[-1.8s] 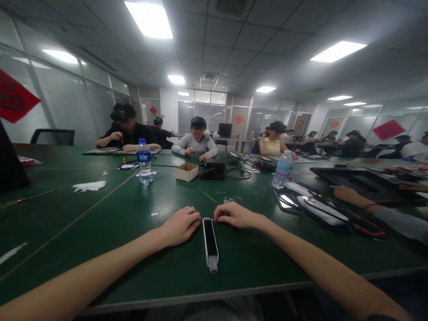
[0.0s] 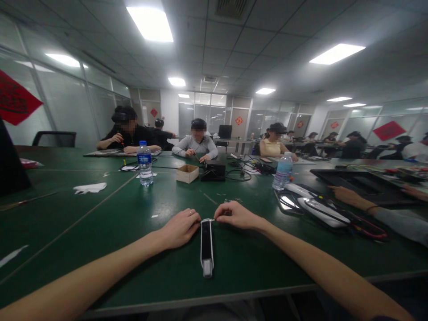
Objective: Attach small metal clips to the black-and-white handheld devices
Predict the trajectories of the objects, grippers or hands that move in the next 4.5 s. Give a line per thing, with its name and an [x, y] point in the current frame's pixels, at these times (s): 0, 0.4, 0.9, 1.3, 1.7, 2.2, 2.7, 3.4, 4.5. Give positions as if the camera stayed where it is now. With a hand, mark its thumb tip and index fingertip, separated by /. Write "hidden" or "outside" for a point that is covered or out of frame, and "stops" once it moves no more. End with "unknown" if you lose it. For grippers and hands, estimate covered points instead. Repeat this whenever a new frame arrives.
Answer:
right hand: [217, 221]/[215, 221] [213, 219]/[213, 218] [214, 216]/[215, 216] [215, 221]/[214, 221] [214, 221]/[213, 221] [220, 213]/[218, 213] [245, 207]/[242, 208] [236, 205]/[233, 208] [220, 219]/[215, 220]

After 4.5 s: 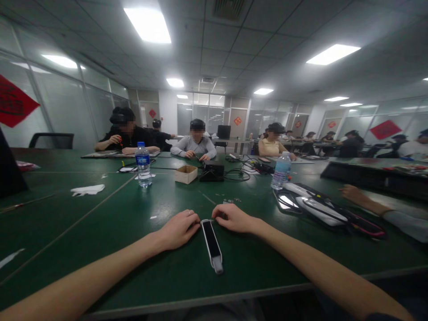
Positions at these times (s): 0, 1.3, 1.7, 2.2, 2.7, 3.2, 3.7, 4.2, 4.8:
right hand: [218, 220]/[213, 220] [215, 221]/[213, 218] [237, 202]/[237, 201] [242, 204]/[240, 203] [238, 207]/[240, 209] [220, 217]/[216, 216] [219, 222]/[214, 220] stops

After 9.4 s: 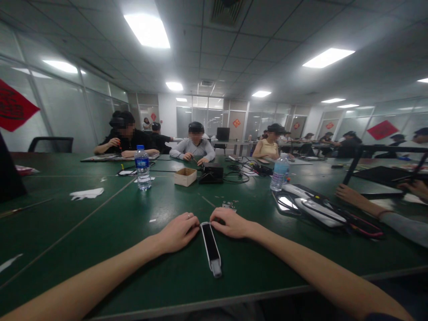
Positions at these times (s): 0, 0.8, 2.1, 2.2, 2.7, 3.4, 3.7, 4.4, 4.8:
right hand: [211, 224]/[211, 225] [212, 223]/[213, 225] [215, 227]/[213, 224] [215, 227]/[213, 224] [220, 212]/[218, 211] [236, 202]/[232, 202] [238, 202]/[235, 203] [225, 208]/[221, 207] [217, 221]/[213, 222]

